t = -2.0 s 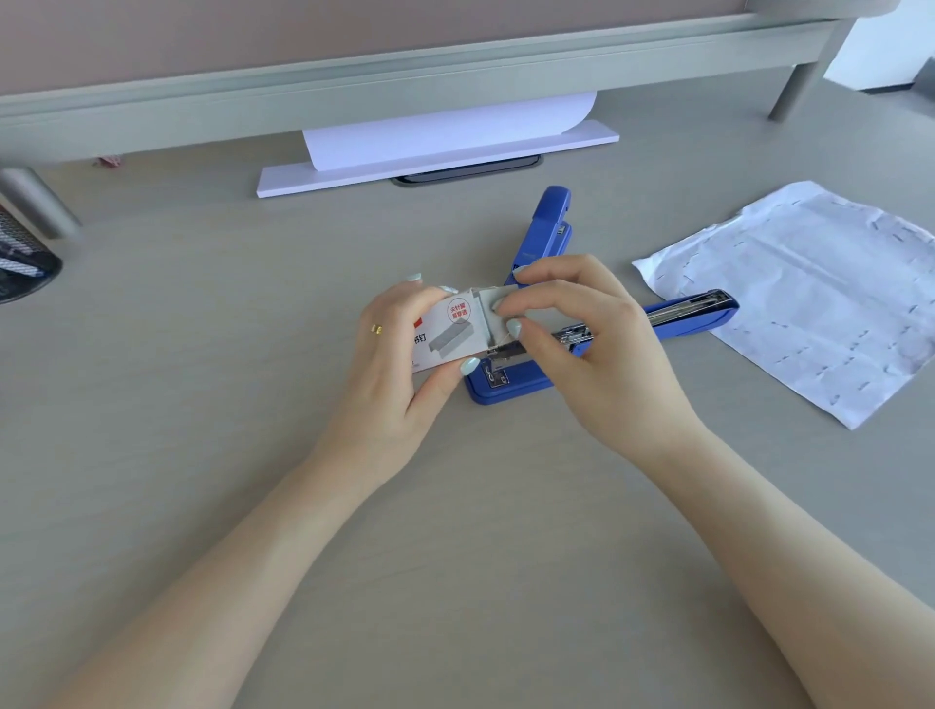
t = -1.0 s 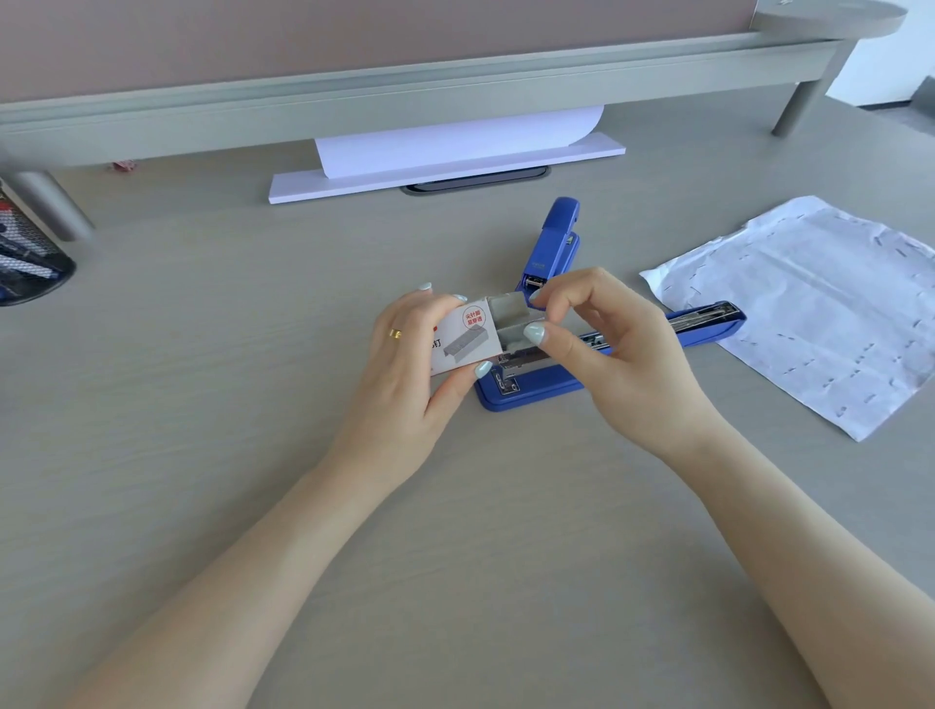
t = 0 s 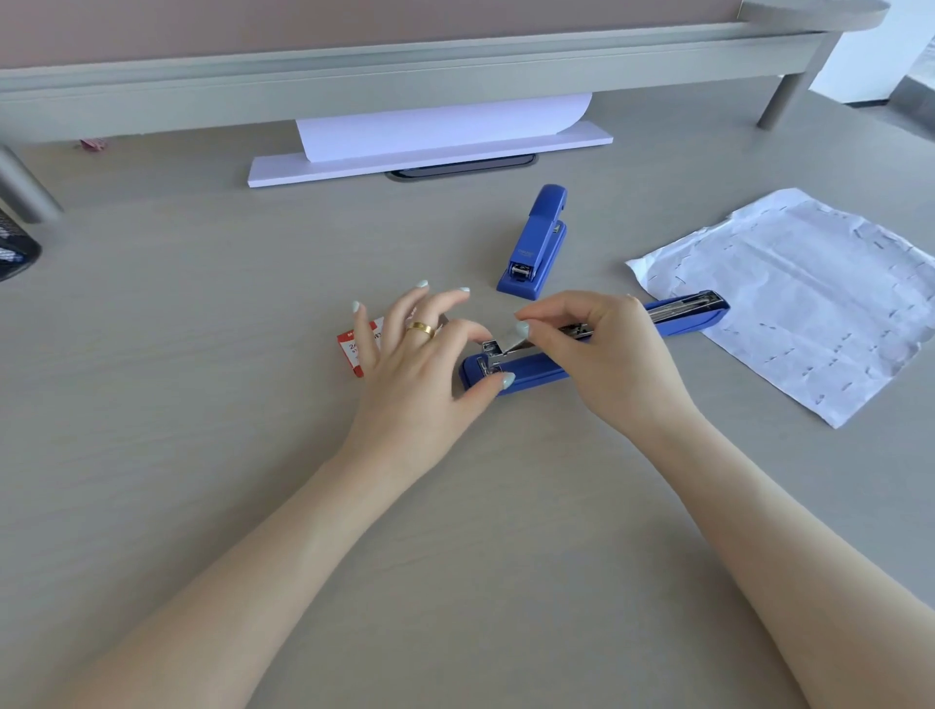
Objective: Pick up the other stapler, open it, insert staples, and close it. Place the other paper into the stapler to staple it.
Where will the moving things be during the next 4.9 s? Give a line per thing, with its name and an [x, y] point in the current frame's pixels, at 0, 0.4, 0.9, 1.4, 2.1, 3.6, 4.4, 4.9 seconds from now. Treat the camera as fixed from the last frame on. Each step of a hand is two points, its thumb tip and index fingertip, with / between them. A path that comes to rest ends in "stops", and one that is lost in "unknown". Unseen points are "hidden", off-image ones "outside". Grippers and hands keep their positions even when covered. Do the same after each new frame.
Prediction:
blue stapler: [541, 363] [534, 364] [539, 363] [531, 369] [586, 353] [596, 359] [585, 329] [580, 329]
crumpled white paper with staples: [799, 297] [799, 297] [799, 297] [799, 297] [799, 297] [799, 297] [802, 274] [738, 339]
left hand: [507, 371]/[486, 346] [494, 357]/[483, 346] [489, 359]/[481, 346] [484, 361]/[482, 342] [481, 362]/[492, 339] [517, 393]/[525, 368] [552, 344]/[532, 312] [549, 347]/[529, 310]
right hand: [519, 319]/[506, 323] [519, 316]/[509, 324] [521, 313]/[514, 323] [511, 322]/[509, 333] [691, 281]/[697, 319] [548, 346]/[545, 317] [691, 315]/[674, 308] [632, 278]/[623, 242]

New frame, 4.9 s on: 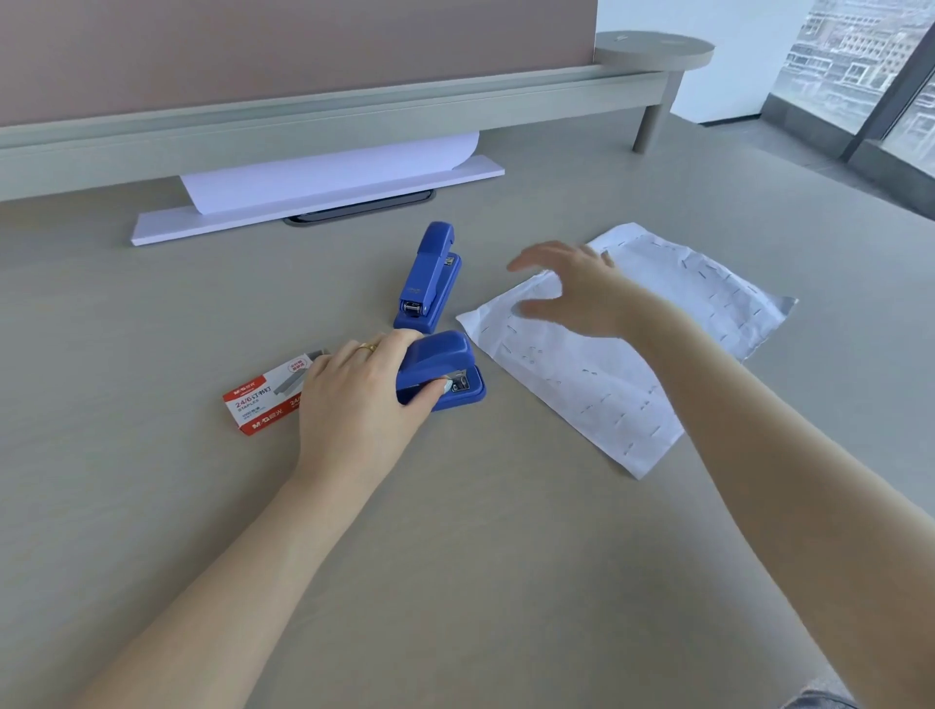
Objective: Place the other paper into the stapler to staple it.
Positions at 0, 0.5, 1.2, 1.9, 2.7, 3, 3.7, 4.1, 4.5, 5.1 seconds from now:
blue stapler: [419, 371] [419, 366] [421, 368] [417, 371] [429, 360] [433, 357] [429, 369] [438, 364] [435, 355] [399, 378]
crumpled white paper with staples: [617, 348] [620, 345] [644, 361] [634, 394] [586, 438] [577, 437] stops
left hand: [441, 378]/[417, 344] [440, 374]/[416, 344] [446, 374]/[421, 344] [444, 374]/[419, 338] [414, 286]/[407, 304] [397, 299]/[408, 292] [380, 325]/[402, 299] [397, 328]/[422, 312] [401, 311]/[421, 305] [341, 284]/[372, 268]
right hand: [517, 302]/[507, 269] [510, 322]/[508, 299] [521, 291]/[514, 299] [483, 313]/[489, 321] [447, 325]/[442, 333] [458, 295]/[440, 299] [469, 321]/[438, 324] [475, 331]/[447, 328] [471, 320]/[446, 321] [494, 348]/[485, 307]

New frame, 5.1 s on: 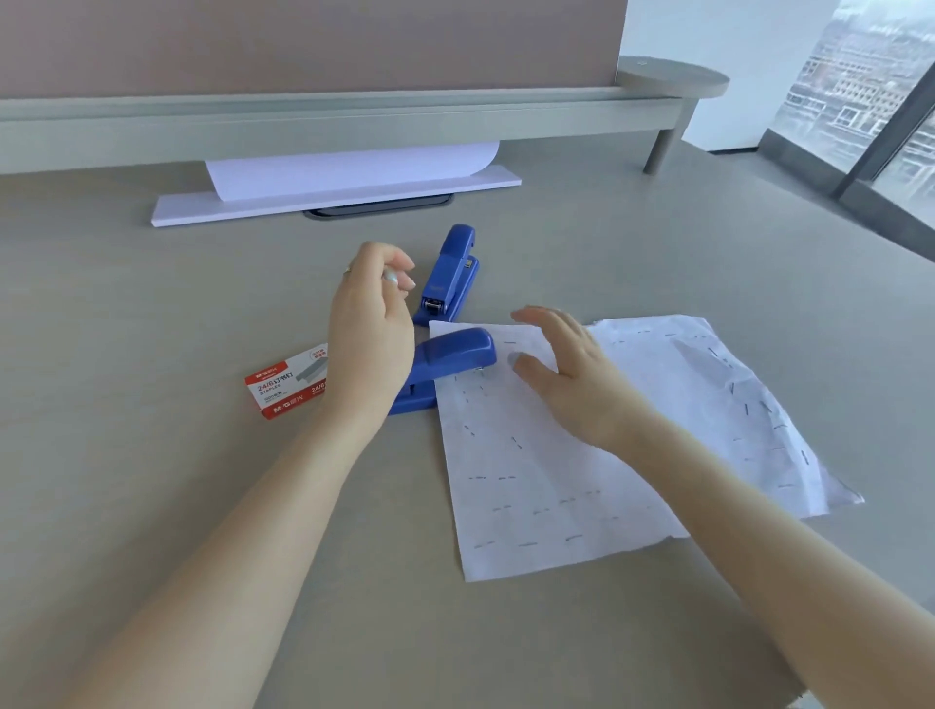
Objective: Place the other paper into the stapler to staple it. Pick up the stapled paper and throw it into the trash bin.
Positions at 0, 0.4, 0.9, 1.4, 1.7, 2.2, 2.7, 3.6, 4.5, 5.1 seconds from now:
crumpled white paper with staples: [621, 434] [704, 442] [756, 447] [780, 439] [768, 405] [719, 419] [751, 523] [808, 277] outside outside
left hand: [373, 277]/[404, 264] [468, 403]/[480, 398] [583, 379]/[546, 346] [579, 368]/[585, 375] [566, 339]/[593, 311] [676, 328]/[704, 358] [619, 346]/[578, 366] [612, 245]/[565, 303] outside [856, 696]/[879, 705]
right hand: [516, 351]/[508, 310] [552, 408]/[570, 343] [584, 402]/[597, 343] [608, 378]/[609, 330] [586, 432]/[600, 324] [673, 363]/[637, 367] [690, 448]/[673, 456] [764, 388]/[882, 296] outside outside

